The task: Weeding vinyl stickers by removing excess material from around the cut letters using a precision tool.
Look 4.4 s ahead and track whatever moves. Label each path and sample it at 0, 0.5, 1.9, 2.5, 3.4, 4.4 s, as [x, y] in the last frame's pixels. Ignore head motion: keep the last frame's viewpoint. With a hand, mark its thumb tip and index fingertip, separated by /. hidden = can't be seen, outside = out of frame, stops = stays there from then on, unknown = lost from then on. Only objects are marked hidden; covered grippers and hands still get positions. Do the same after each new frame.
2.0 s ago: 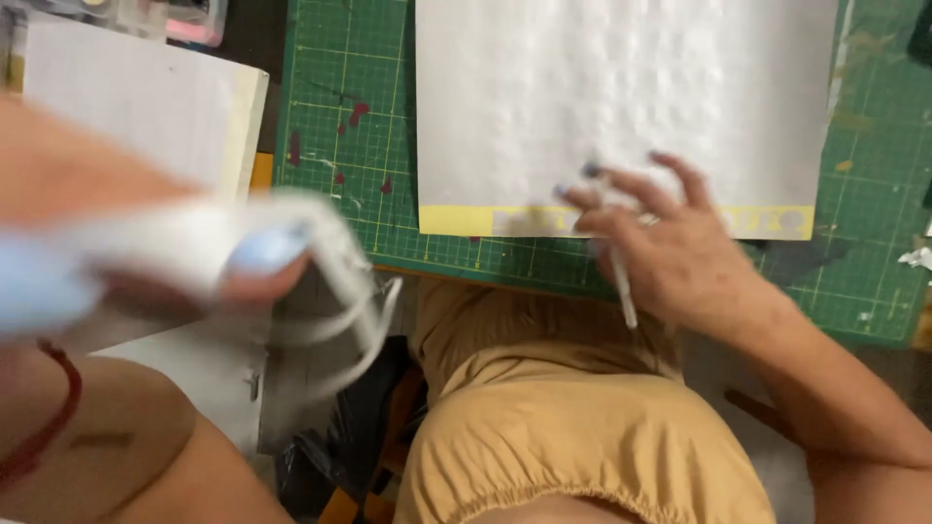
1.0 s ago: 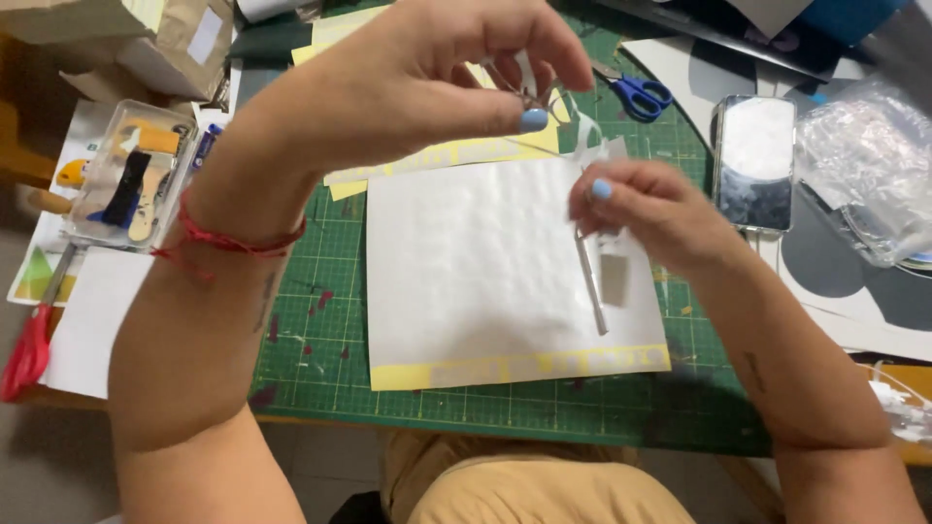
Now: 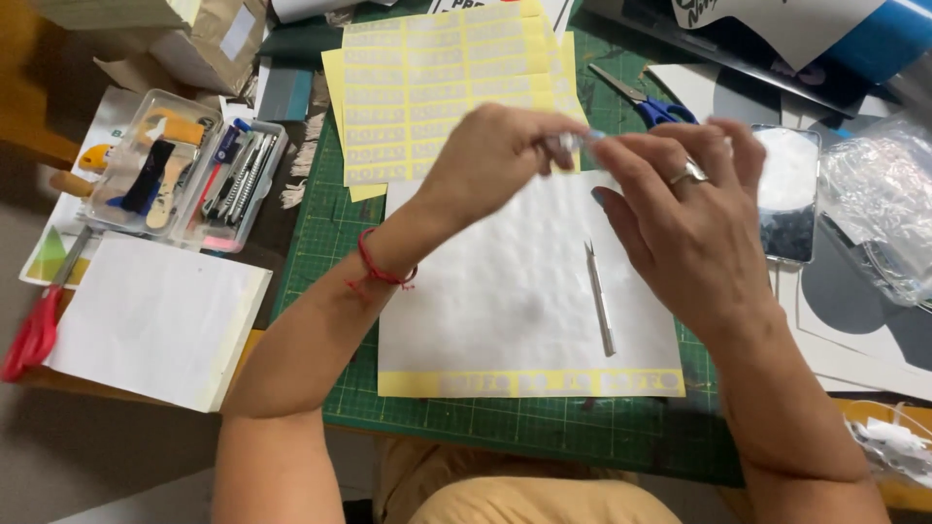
tangled vinyl scrap: [568, 144] [604, 189] [697, 217] [655, 229] [570, 205] hidden
left hand: [526, 154]/[586, 137] [627, 174]/[620, 42] [623, 244]/[651, 217] [651, 253]/[628, 230] [550, 129]/[594, 95] [489, 242]/[507, 219]
right hand: [601, 185]/[604, 147] [586, 226]/[601, 130] [775, 176]/[775, 160] [700, 193]/[690, 173] [587, 214]/[562, 169] outside

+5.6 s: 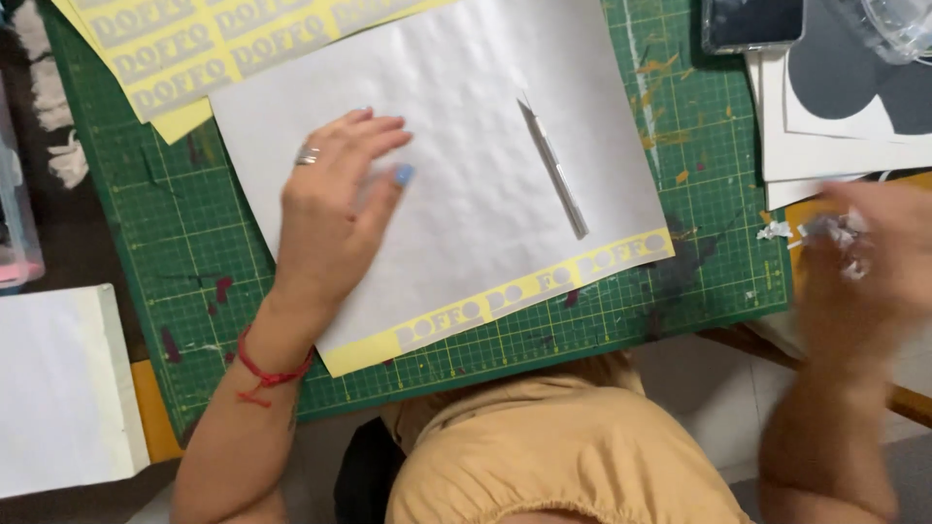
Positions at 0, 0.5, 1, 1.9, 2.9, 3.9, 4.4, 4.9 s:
silver craft knife: [553, 169] [555, 172] [673, 141] [658, 156] [665, 178] stops
silver vinyl sheet with yellow backing: [444, 167] [444, 176] [456, 178] [484, 204] [440, 188] stops
left hand: [404, 172]/[409, 137] [489, 274]/[465, 166] [464, 285]/[460, 182] [297, 147]/[236, 69] [354, 51]/outside [351, 16]/[346, 32] stops
right hand: [770, 220]/[759, 195] [571, 197]/[612, 221] [681, 183]/[695, 187] [655, 181]/[637, 176] [655, 188]/[637, 177] [653, 200]/[633, 189] [650, 199]/[633, 187] [653, 195]/[636, 182]

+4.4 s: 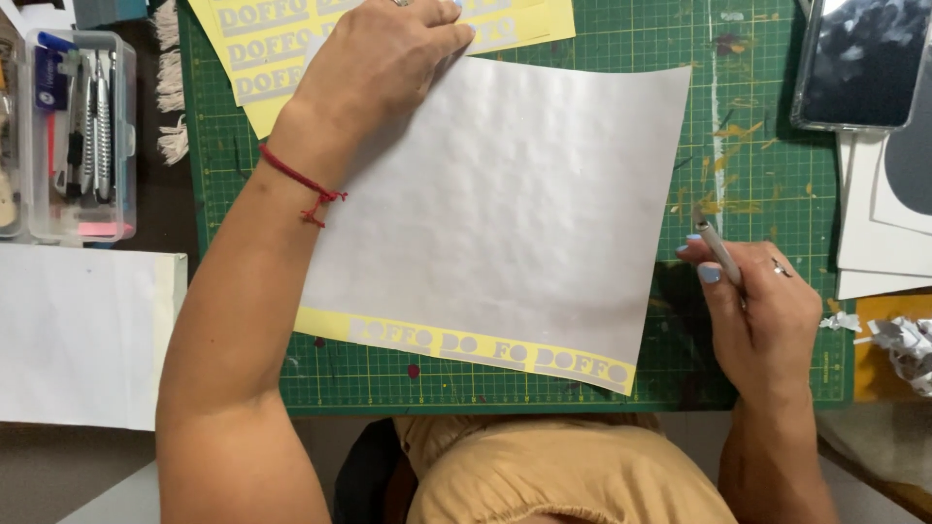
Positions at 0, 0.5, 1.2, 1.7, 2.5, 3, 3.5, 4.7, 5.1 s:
silver craft knife: [722, 255] [724, 250] [827, 228] [726, 397] [725, 402] [726, 397] [724, 393] stops
silver vinyl sheet with yellow backing: [488, 215] [490, 213] [470, 202] stops
left hand: [446, 44]/[429, 61] [441, 43]/[433, 57] [586, 369]/[651, 289] [618, 351]/[664, 262] [623, 342]/[642, 309] [632, 332]/[640, 309] [629, 342]/[654, 306] [626, 340]/[643, 305] [629, 345]/[667, 307]
right hand: [709, 263]/[692, 247] [712, 260]/[697, 242] [824, 280]/[839, 239] [740, 440]/[714, 415] [732, 411]/[716, 398] [728, 404]/[715, 391] [723, 401]/[713, 390] [711, 397]/[705, 382] [705, 399]/[700, 380]

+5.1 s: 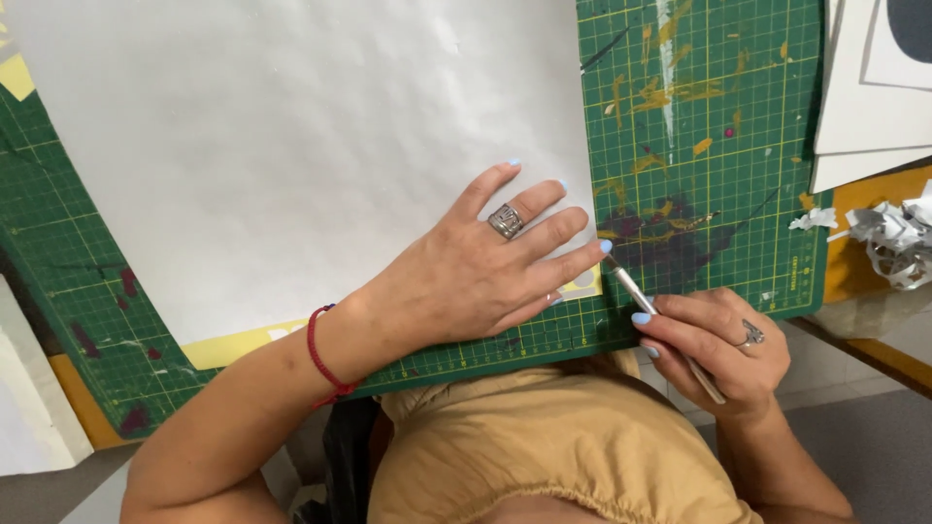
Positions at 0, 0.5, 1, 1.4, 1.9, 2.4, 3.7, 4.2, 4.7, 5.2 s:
silver craft knife: [663, 327] [666, 325] [662, 322] [661, 321] [660, 322] [660, 321] [636, 319] stops
vinyl strip with letter cutouts: hidden hidden [577, 256] [568, 258] [560, 258] [551, 254] [551, 255] [544, 258] stops
left hand: [561, 292]/[598, 245] [562, 289]/[575, 246] [556, 280]/[567, 245] [566, 273]/[552, 245] [559, 246]/[528, 254] [548, 247]/[517, 253] [526, 262]/[535, 257] [526, 264]/[513, 266] [525, 259]/[511, 257] [522, 255]/[509, 260]
right hand: [650, 337]/[644, 317] [658, 336]/[652, 319] [658, 332]/[649, 316] [658, 332]/[650, 316] [658, 332]/[649, 317] [658, 332]/[649, 317] [642, 335]/[623, 314] [636, 333]/[620, 313] [629, 344]/[615, 321] [639, 335]/[622, 321]

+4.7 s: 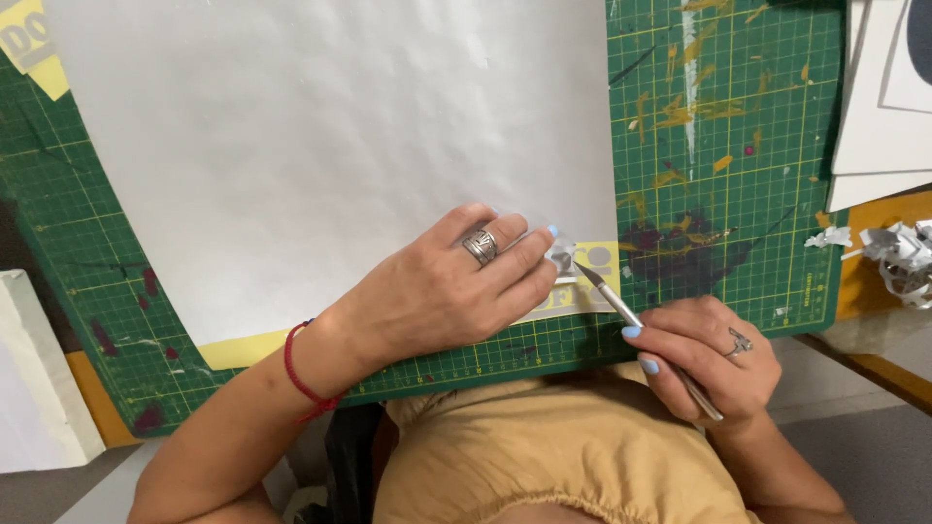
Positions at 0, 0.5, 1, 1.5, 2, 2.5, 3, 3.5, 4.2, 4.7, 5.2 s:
vinyl strip with letter cutouts: [562, 263] [563, 263] [559, 264] [551, 264] [544, 267] [530, 268] stops
left hand: [549, 268]/[534, 265] [546, 264]/[532, 268] [539, 261]/[528, 269] [534, 265]/[520, 271] [527, 275]/[503, 278] [502, 276]/[492, 274] [508, 289]/[505, 274] [512, 288]/[504, 278] stops
right hand: [646, 355]/[632, 332] [657, 346]/[639, 332] [652, 347]/[635, 329] [652, 344]/[636, 328] [654, 343]/[636, 327] [654, 342]/[636, 327] [635, 358]/[631, 338] [636, 342]/[622, 325] [623, 337]/[613, 317] stops

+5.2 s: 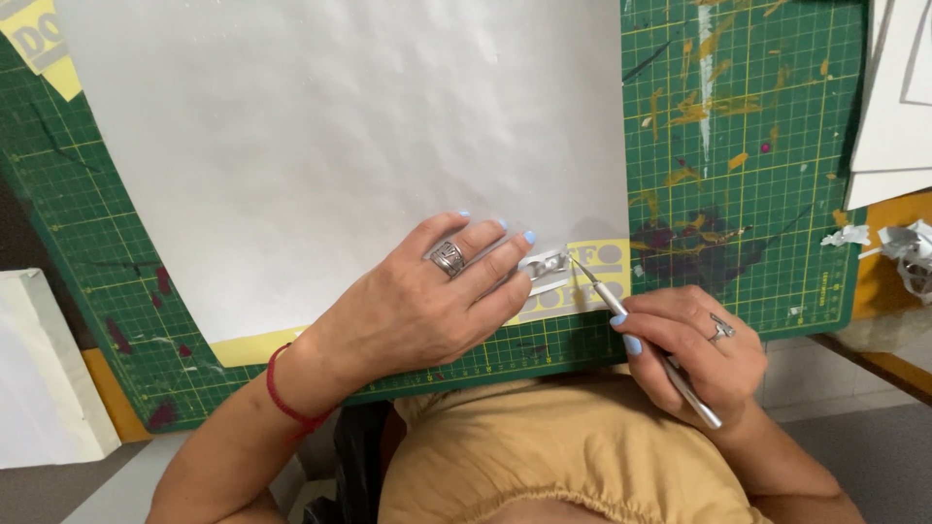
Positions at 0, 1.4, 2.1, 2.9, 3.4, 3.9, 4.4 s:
silver craft knife: [644, 339] [642, 340] [635, 377] [625, 345] stops
vinyl strip with letter cutouts: [546, 268] [521, 274] [514, 275] [513, 276] [501, 277] [486, 282] [471, 281]
left hand: [519, 291]/[510, 280] [490, 299]/[479, 282] [480, 306]/[472, 283] [479, 307]/[471, 282] [465, 305]/[454, 288] [442, 314]/[435, 293] [423, 316]/[419, 294]
right hand: [636, 336]/[620, 323] [628, 334]/[621, 319] [625, 379]/[609, 350] [636, 332]/[596, 325] [636, 327]/[598, 323] stops

